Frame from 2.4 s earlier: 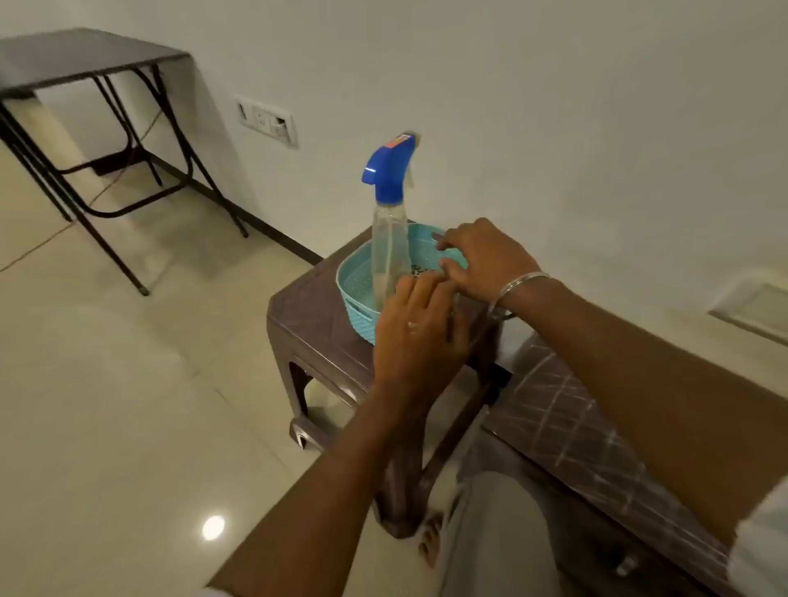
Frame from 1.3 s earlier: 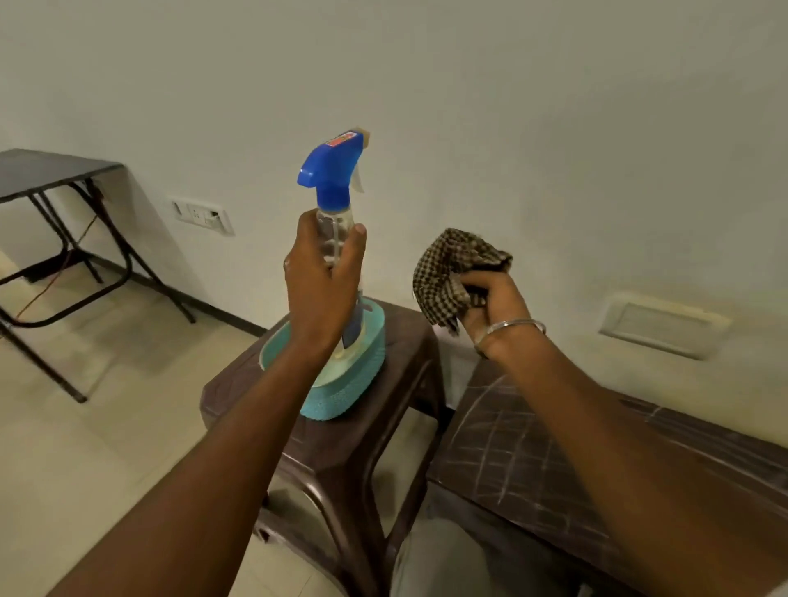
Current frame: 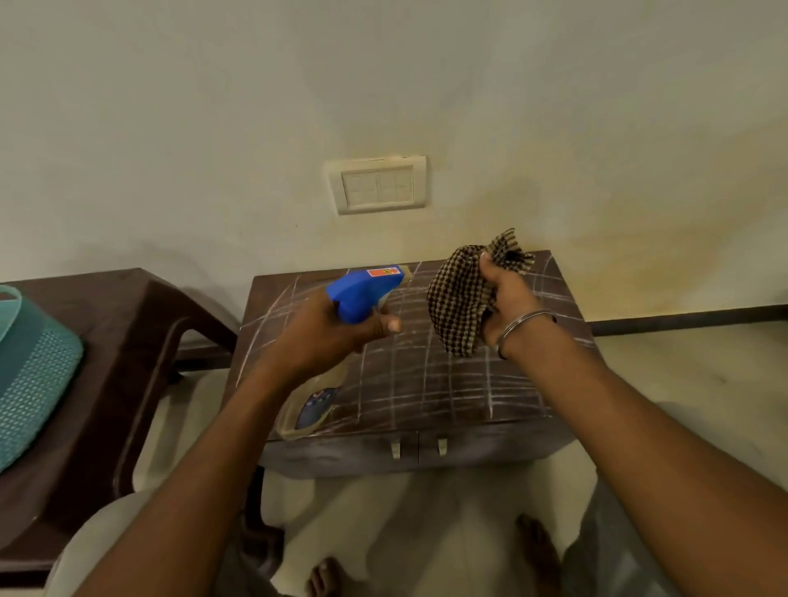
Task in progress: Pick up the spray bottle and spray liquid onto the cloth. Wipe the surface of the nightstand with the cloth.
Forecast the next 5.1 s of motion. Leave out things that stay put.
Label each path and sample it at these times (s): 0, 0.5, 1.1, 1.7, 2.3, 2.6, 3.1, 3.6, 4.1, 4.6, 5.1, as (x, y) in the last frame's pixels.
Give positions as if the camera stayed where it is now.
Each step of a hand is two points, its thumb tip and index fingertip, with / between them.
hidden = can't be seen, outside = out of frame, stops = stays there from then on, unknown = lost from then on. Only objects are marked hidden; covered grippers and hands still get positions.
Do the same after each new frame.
clear spray bottle with blue trigger head: (332, 357) (324, 356) (312, 357) (318, 367) (310, 366) (268, 335) outside outside outside outside outside
black and beige checkered cloth: (469, 291) (461, 290) (451, 294) (445, 292) (429, 297) (354, 288) outside outside (40, 275) (129, 294) (270, 286)
left hand: (403, 320)/(385, 308) (393, 326)/(376, 301) (390, 323)/(361, 301) (388, 334)/(369, 302) (377, 323)/(359, 294) (305, 260)/(287, 229) outside outside outside (67, 311)/(17, 263) (271, 320)/(251, 275)
right hand: (475, 256)/(454, 271) (468, 257)/(450, 270) (456, 260)/(439, 273) (451, 255)/(429, 270) (433, 256)/(411, 273) (352, 258)/(337, 265) outside outside (26, 283)/(36, 284) (112, 270)/(144, 290) (259, 270)/(299, 219)

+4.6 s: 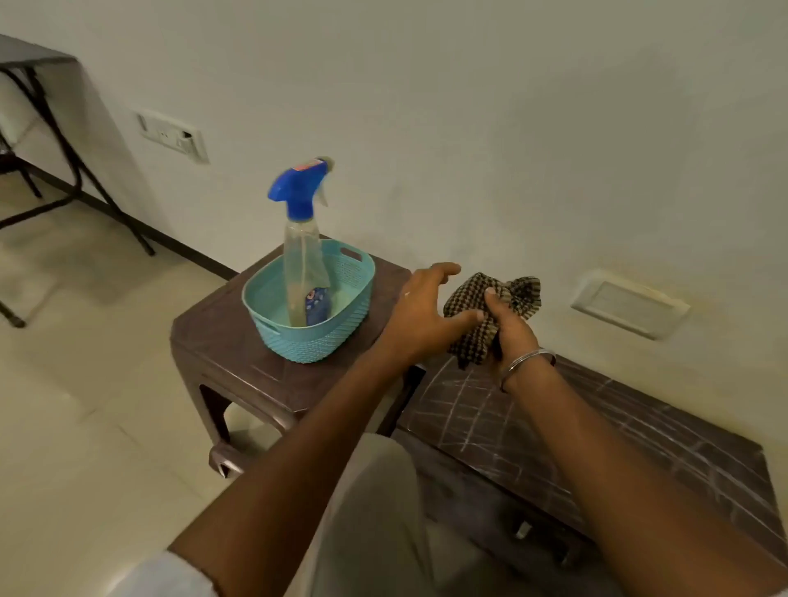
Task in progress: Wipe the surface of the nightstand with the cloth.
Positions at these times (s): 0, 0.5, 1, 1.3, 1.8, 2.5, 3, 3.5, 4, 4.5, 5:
black and beige checkered cloth: (484, 313) (543, 354) (524, 359) (494, 332) (470, 332) (471, 343) (469, 339) (464, 347) (454, 374) (452, 385) (438, 400)
left hand: (480, 313)/(464, 270) (527, 375)/(526, 334) (512, 378)/(508, 341) (461, 365)/(458, 361) (447, 380)/(437, 367) (446, 377)/(456, 359) (446, 389)/(445, 370) (436, 385)/(437, 378) (432, 375)/(441, 376) (471, 347)/(468, 357) (452, 357)/(458, 353)
right hand: (487, 295)/(477, 310) (543, 338)/(589, 319) (513, 354)/(522, 350) (487, 336)/(494, 311) (466, 336)/(474, 336) (465, 347)/(475, 343) (463, 344)/(474, 335) (456, 351)/(469, 348) (447, 379)/(456, 374) (444, 388)/(451, 375) (441, 404)/(443, 394)

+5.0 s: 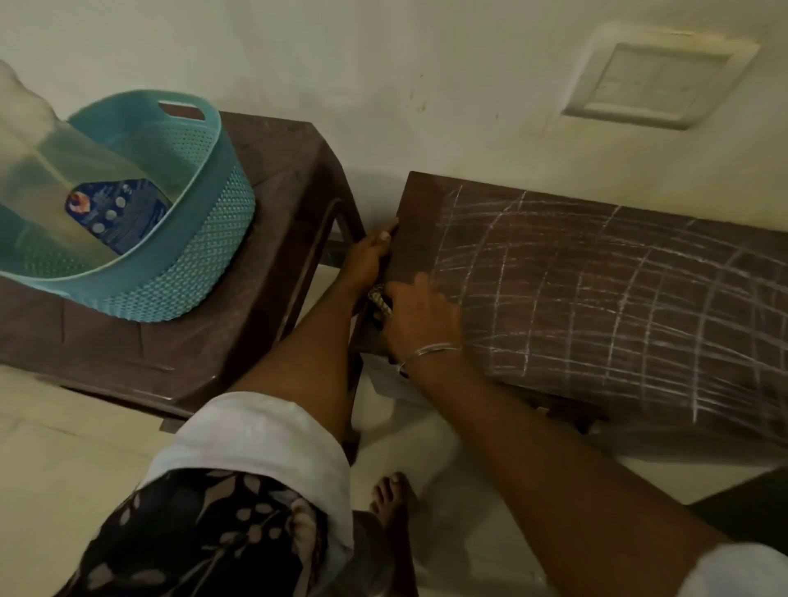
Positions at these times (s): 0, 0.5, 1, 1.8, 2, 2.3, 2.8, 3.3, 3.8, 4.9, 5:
black and beige checkered cloth: (380, 304) (381, 325) (407, 284) (432, 169) (438, 193) (442, 174) (448, 173) (451, 202) (444, 210) (427, 288) (426, 301)
left hand: (387, 236)/(396, 226) (369, 244)/(402, 248) (382, 259)/(386, 245) (398, 264)/(393, 247) (399, 266)/(394, 249) (398, 266)/(395, 249) (395, 264)/(392, 247) (412, 287)/(398, 255) (414, 301)/(401, 261) (395, 287)/(390, 264) (397, 289)/(390, 264)
right hand: (385, 308)/(386, 293) (383, 325)/(387, 317) (409, 283)/(413, 279) (431, 173)/(446, 162) (435, 193)/(449, 190) (436, 178)/(451, 173) (446, 181)/(456, 175) (450, 202)/(460, 202) (443, 209)/(454, 205) (425, 285)/(433, 287) (422, 298)/(430, 303)

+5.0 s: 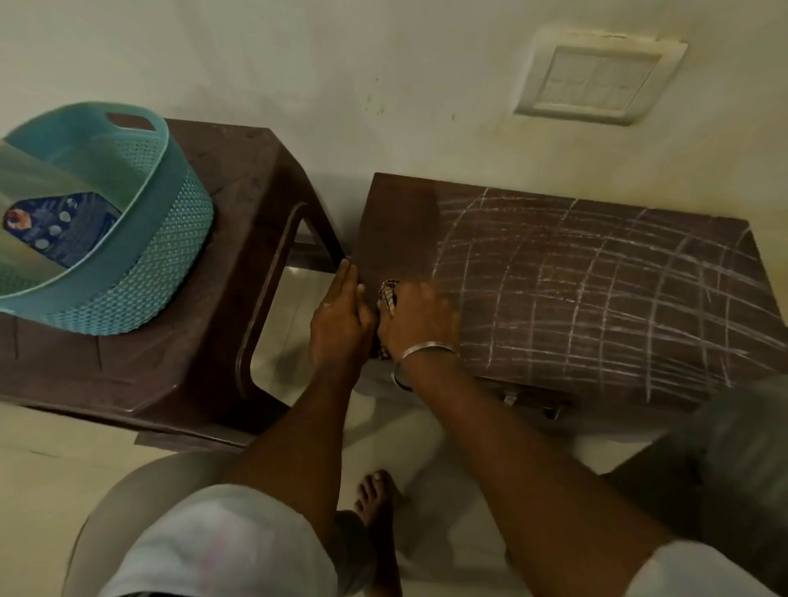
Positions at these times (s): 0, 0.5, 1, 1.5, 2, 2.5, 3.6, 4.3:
black and beige checkered cloth: (389, 299) (390, 310) (407, 303) (420, 300) (431, 287) (432, 271) (425, 172) (437, 198)
left hand: (360, 289)/(354, 264) (364, 289)/(357, 258) (378, 290)/(369, 263) (391, 289)/(381, 260) (400, 286)/(389, 252) (406, 268)/(395, 237) (402, 264)/(395, 232) (401, 264)/(394, 234)
right hand: (384, 297)/(393, 301) (389, 308)/(394, 311) (403, 305)/(412, 306) (418, 298)/(425, 292) (429, 285)/(436, 280) (425, 267)/(437, 264) (421, 178)/(433, 172) (437, 197)/(447, 196)

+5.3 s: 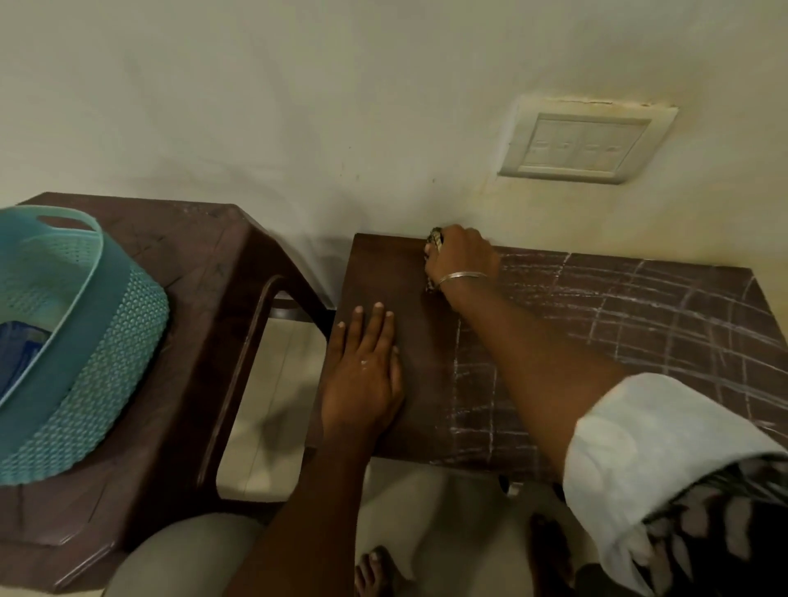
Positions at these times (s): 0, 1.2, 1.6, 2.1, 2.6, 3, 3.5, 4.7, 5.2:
black and beige checkered cloth: (435, 244) (434, 313) (434, 326) (431, 362) (432, 393) (445, 316) (431, 415) (458, 387) (459, 378)
left hand: (393, 349)/(386, 315) (399, 372)/(393, 334) (398, 371)/(391, 335) (398, 370)/(392, 335) (398, 373)/(391, 335) (398, 372)/(392, 335) (399, 377)/(391, 336) (437, 392)/(429, 349) (434, 389)/(428, 344)
right hand: (431, 250)/(444, 241) (428, 312)/(441, 309) (428, 323)/(441, 322) (426, 358)/(435, 359) (425, 391)/(435, 391) (438, 314)/(455, 315) (425, 415)/(437, 412) (447, 390)/(456, 391) (452, 382)/(459, 375)

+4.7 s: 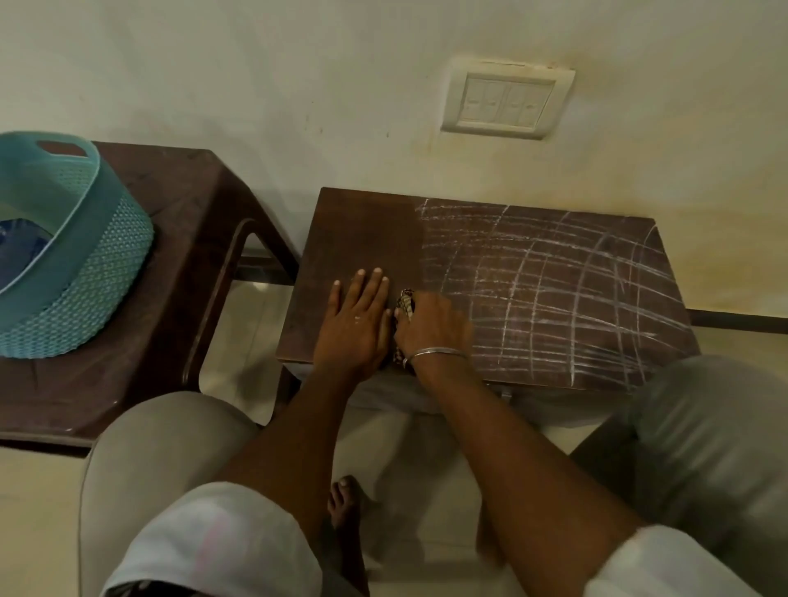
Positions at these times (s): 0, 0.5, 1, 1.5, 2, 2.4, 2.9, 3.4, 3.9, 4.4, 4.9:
black and beige checkered cloth: (405, 306) (407, 299) (410, 284) (411, 267) (414, 250) (412, 211) (411, 206) (420, 199) (430, 202) (433, 220) (436, 220)
right hand: (395, 308)/(405, 311) (400, 301)/(407, 299) (408, 282)/(418, 272) (405, 263)/(416, 261) (408, 246)/(418, 247) (411, 210)/(419, 208) (407, 198)/(417, 204) (413, 192)/(428, 194) (421, 193)/(442, 192) (428, 209)/(443, 215) (431, 210)/(444, 214)

